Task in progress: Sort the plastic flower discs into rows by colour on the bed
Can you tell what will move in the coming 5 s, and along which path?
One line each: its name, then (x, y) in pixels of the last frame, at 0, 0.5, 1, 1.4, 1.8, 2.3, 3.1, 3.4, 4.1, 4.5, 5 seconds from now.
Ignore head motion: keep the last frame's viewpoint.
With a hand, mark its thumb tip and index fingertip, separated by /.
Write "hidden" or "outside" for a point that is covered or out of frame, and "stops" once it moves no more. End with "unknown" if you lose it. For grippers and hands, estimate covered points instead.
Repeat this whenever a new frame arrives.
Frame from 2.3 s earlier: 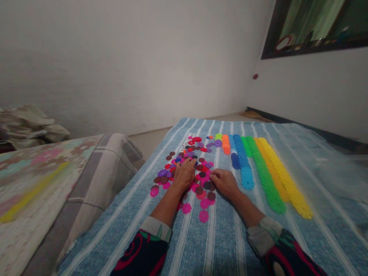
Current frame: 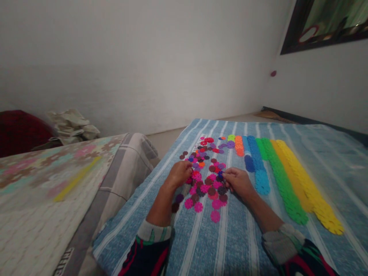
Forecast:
dark blue flower discs: (220, 177) (220, 178) (220, 178) (219, 177) (219, 175) (220, 171) (222, 173) (250, 164) stops
left hand: (190, 171)/(193, 174) (190, 168)/(193, 167) (186, 166)/(190, 166) (188, 159)/(187, 160) (189, 159)/(188, 158) (219, 170)/(218, 171) (221, 172)/(220, 173) (218, 171)/(218, 173) (216, 172)/(217, 176) (215, 172)/(216, 176) (206, 167)/(209, 170)
right hand: (222, 174)/(224, 178) (222, 174)/(224, 178) (222, 175)/(223, 178) (221, 175)/(222, 178) (221, 174)/(222, 177) (222, 171)/(222, 173) (224, 170)/(226, 172) (253, 164)/(253, 166) (252, 166)/(250, 164) (252, 165)/(250, 163) (241, 165)/(239, 166)

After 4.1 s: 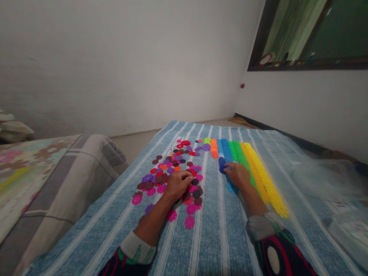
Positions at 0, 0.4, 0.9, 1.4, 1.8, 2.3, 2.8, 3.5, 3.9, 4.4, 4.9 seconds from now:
orange flower disc: (178, 169) (178, 169) (178, 169) (178, 169) (178, 169) (178, 169) hidden hidden hidden (164, 169) (179, 176)
left hand: (192, 178)/(193, 182) (191, 178)/(192, 182) (182, 173)/(185, 177) (180, 173)/(183, 176) (166, 187)/(169, 188) (157, 190)/(161, 190) (163, 183)/(168, 186) (177, 169)/(174, 170) (169, 168)/(171, 173) (160, 167)/(163, 170) (164, 170)/(162, 171)
right hand: (225, 169)/(224, 168) (226, 169)/(224, 167) (216, 169)/(214, 170) (204, 207)/(201, 208) (207, 212)/(203, 211) (207, 212)/(203, 212) (206, 212)/(202, 212) stops

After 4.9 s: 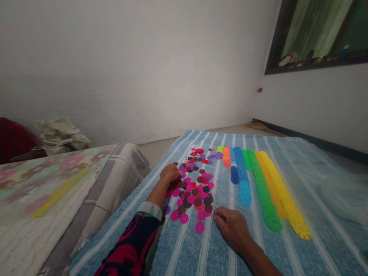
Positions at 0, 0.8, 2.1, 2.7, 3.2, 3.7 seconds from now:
orange flower disc: (192, 180) (221, 197) (227, 162) (227, 165) stops
right hand: (216, 215)/(213, 221) (222, 198)/(220, 195) (230, 163)/(228, 164) (230, 157)/(228, 157) (218, 150)/(218, 152) (212, 148)/(214, 149)

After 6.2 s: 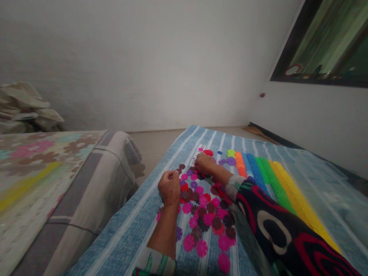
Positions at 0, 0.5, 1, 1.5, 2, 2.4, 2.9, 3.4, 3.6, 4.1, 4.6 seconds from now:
orange flower disc: (195, 164) (195, 163) (244, 164) (243, 172) (244, 177) stops
left hand: (176, 172)/(177, 173) (177, 171)/(177, 173) (179, 170)/(178, 171) (179, 170)/(178, 171) (180, 170)/(180, 172) (201, 181)/(201, 183) (203, 214)/(209, 216) (181, 197)/(184, 198) (174, 195)/(177, 197) (173, 195)/(173, 195) (183, 193)/(182, 189)
right hand: (197, 166)/(197, 166) (197, 164)/(195, 164) (243, 165)/(240, 167) (245, 171)/(243, 172) (233, 210)/(230, 212) (234, 213)/(229, 213) (236, 213)/(231, 217) stops

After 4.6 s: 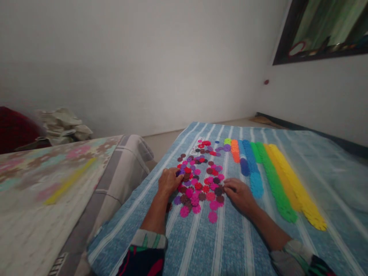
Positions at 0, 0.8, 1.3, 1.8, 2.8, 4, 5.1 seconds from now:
purple flower discs: (181, 172) (183, 173) (182, 171) (209, 181) (217, 181) (226, 147) hidden
left hand: (182, 175)/(183, 172) (181, 174)/(182, 167) (182, 170)/(179, 167) (207, 180)/(206, 174) (206, 180)/(207, 176) (190, 170)/(193, 172) (181, 167)/(183, 168)
right hand: (225, 188)/(222, 191) (225, 187)/(222, 191) (226, 188)/(223, 191) (219, 187)/(216, 182) (223, 181)/(219, 181) (229, 144)/(227, 145) (218, 155)/(218, 154)

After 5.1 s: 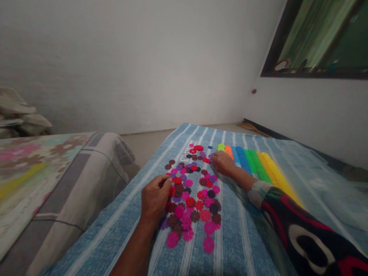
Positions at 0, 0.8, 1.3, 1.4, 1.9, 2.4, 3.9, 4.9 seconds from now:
left hand: (170, 180)/(172, 180) (165, 181)/(167, 182) (167, 181)/(168, 182) (167, 181)/(168, 182) (167, 181)/(168, 183) (167, 182)/(168, 184) (167, 184)/(169, 185) (173, 185)/(173, 187)
right hand: (213, 164)/(212, 162) (223, 219)/(218, 209) (224, 218)/(219, 212) (224, 217)/(220, 213) (224, 218)/(220, 214) (223, 217)/(220, 215) (225, 219)/(222, 219) (227, 219)/(222, 217)

